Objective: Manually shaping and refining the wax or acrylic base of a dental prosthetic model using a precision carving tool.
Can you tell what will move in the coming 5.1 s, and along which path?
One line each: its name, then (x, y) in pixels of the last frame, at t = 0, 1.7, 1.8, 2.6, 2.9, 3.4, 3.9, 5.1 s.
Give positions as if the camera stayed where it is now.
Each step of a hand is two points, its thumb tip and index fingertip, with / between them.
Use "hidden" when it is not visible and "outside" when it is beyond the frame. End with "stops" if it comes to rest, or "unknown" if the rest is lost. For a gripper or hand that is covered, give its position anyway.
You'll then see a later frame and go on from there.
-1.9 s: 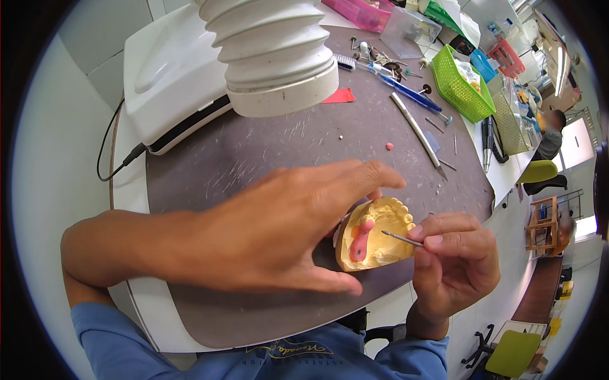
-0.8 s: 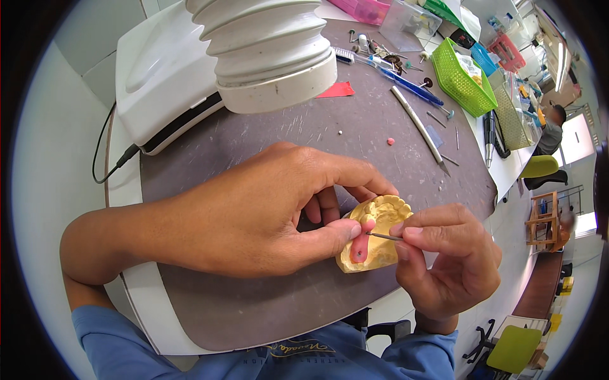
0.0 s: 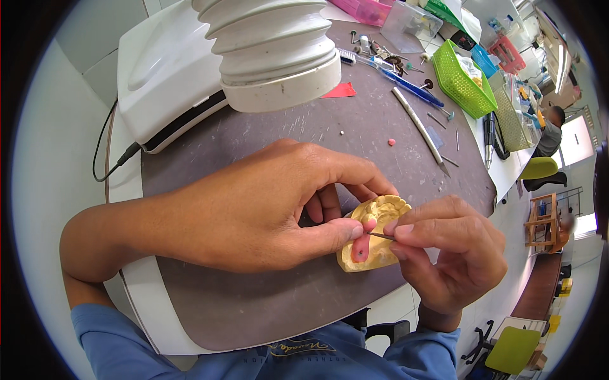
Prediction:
yellow dental cast with pink gum piece: (374, 234) (342, 212) (342, 212) (340, 209) (343, 210) (345, 212) (346, 207) (366, 197)
thin metal bur: (384, 237) (370, 239) (370, 239) (367, 237) (412, 206) (404, 177) (448, 200) (377, 205)
left hand: (358, 232)/(380, 196) (341, 236)/(349, 167) (342, 236)/(349, 167) (342, 236)/(347, 164) (343, 237)/(352, 166) (344, 232)/(363, 163) (342, 238)/(372, 156) (332, 220)/(342, 198)
right hand: (386, 238)/(401, 226) (378, 247)/(384, 228) (378, 248)/(384, 227) (377, 247)/(384, 231) (389, 233)/(401, 213) (356, 233)/(388, 190) (426, 226)/(443, 211) (383, 211)/(411, 199)

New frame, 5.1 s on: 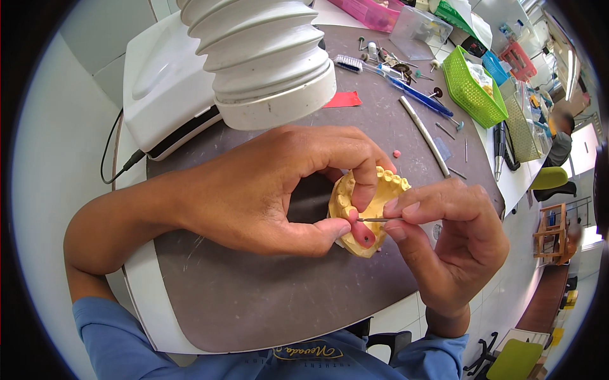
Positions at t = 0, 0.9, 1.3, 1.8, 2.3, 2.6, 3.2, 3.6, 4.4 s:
yellow dental cast with pink gum piece: (367, 211) (366, 212) (363, 208) (330, 199) (326, 211) (330, 215) (365, 197) (371, 186) (375, 185)
left hand: (332, 233)/(343, 211) (331, 230)/(337, 212) (330, 240)/(341, 212) (314, 228)/(316, 201) (320, 227)/(312, 193) (313, 286)/(339, 150) (341, 229)/(379, 99) (338, 208)/(371, 92) (361, 203)/(363, 151)
right hand: (383, 226)/(411, 215) (383, 224)/(392, 219) (372, 224)/(381, 211) (351, 222)/(368, 203) (347, 220)/(375, 203) (351, 217)/(368, 204) (371, 212)/(377, 201) (377, 169)/(379, 156) (382, 159)/(393, 147)

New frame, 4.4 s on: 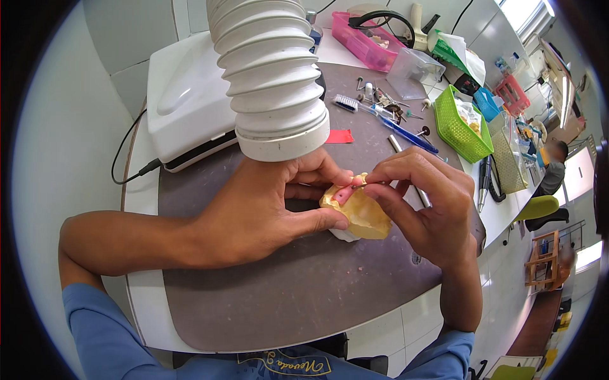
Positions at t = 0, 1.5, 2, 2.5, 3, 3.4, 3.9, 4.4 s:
yellow dental cast with pink gum piece: (356, 211) (356, 215) (359, 215) (360, 214) (359, 218) (348, 232) (316, 236) (316, 233)
thin metal bur: hidden (372, 200) (370, 198) (422, 189) (390, 238) stops
silver craft knife: (410, 173) (410, 173) (410, 173) (410, 173) (412, 172) (458, 165) (415, 290) (395, 298)
left hand: (343, 226)/(348, 182) (337, 239)/(348, 187) (336, 243)/(349, 194) (342, 249)/(360, 177) (328, 251)/(379, 154) (321, 239)/(372, 167) (327, 196)/(359, 186) (321, 219)/(340, 204)
right hand: (364, 189)/(372, 179) (365, 206)/(370, 185) (364, 214)/(379, 194) (420, 199)/(436, 185) (421, 210)/(425, 195) (446, 202)/(453, 179) (370, 295)/(396, 263) (368, 313)/(399, 281)

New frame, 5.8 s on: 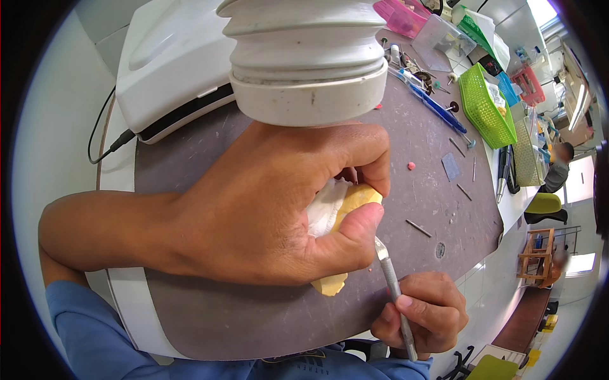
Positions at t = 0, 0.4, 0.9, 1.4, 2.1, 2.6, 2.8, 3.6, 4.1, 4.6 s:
yellow dental cast with pink gum piece: (341, 228) (342, 228) (337, 228) (368, 268) (358, 276) (360, 280) (360, 284) (347, 264) (354, 229) (347, 184)
silver craft knife: (394, 290) (395, 289) (415, 299) (420, 260) (414, 261) (421, 263) (419, 264) (432, 287) (399, 248) (464, 219)
left hand: (340, 208)/(362, 190) (340, 208)/(362, 191) (337, 208)/(361, 192) (361, 237)/(373, 212) (356, 255)/(373, 227) (363, 276)/(372, 239) (361, 277)/(369, 241) (342, 241)/(355, 217) (354, 230)/(343, 161) (314, 213)/(329, 120)
right hand: (379, 300)/(400, 295) (381, 299)/(400, 294) (403, 314)/(425, 291) (383, 259)/(406, 232) (385, 260)/(402, 235) (395, 252)/(397, 233) (395, 253)/(397, 232) (372, 322)/(424, 266) (358, 278)/(426, 233) (437, 223)/(453, 214)

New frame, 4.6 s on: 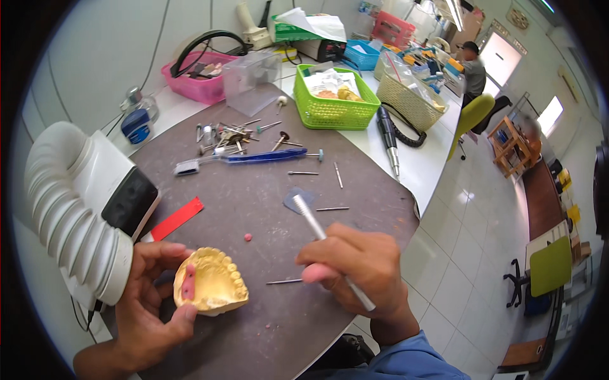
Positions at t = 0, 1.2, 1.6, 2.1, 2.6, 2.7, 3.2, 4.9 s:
yellow dental cast with pink gum piece: (209, 282) (213, 295) (213, 295) (218, 302) (222, 294) (223, 293) (225, 287) (241, 286)
silver craft knife: (328, 247) (312, 249) (302, 243) (300, 244) (312, 241) (325, 237) (326, 225) (387, 289)
left hand: (196, 315)/(173, 246) (240, 338)/(205, 251) (242, 329)/(199, 241) (227, 335)/(192, 259) (227, 332)/(196, 253) (225, 333)/(191, 251) (237, 328)/(199, 247) (196, 269)/(242, 239)
right hand: (294, 272)/(307, 253) (289, 275)/(298, 268) (278, 266)/(291, 260) (280, 263)/(285, 251) (280, 263)/(291, 251) (281, 265)/(297, 253) (286, 249)/(300, 242) (436, 343)/(375, 235)

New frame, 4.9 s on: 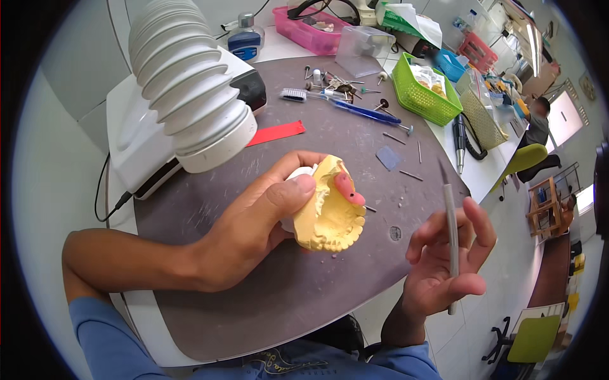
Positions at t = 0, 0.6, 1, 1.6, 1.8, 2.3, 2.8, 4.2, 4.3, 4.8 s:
yellow dental cast with pink gum piece: (328, 207) (312, 221) (310, 220) (337, 215) (337, 221) (336, 218) (350, 218) (301, 232) stops
thin metal bur: (370, 209) (370, 209) (370, 209) hidden hidden hidden hidden (360, 204) (362, 197) (419, 185)
silver craft knife: (452, 239) (409, 273) (411, 269) (410, 253) (417, 266) (394, 263) (404, 213) (354, 160) stops
left hand: (306, 172)/(335, 170) (305, 163)/(341, 197) (302, 150)/(339, 198) (326, 203)/(343, 171) (330, 250)/(346, 174) (340, 274)/(338, 186) (342, 282)/(360, 177) (291, 264)/(317, 173) (295, 260)/(321, 172) (298, 269)/(304, 230)
right hand: (483, 292)/(447, 198) (412, 275)/(426, 247) (411, 265)/(432, 237) (419, 260)/(423, 213) (422, 262)/(440, 231) (382, 272)/(407, 236) (381, 213)/(398, 179) (368, 210)/(375, 198) (371, 206)/(376, 198) (397, 188)/(405, 163)

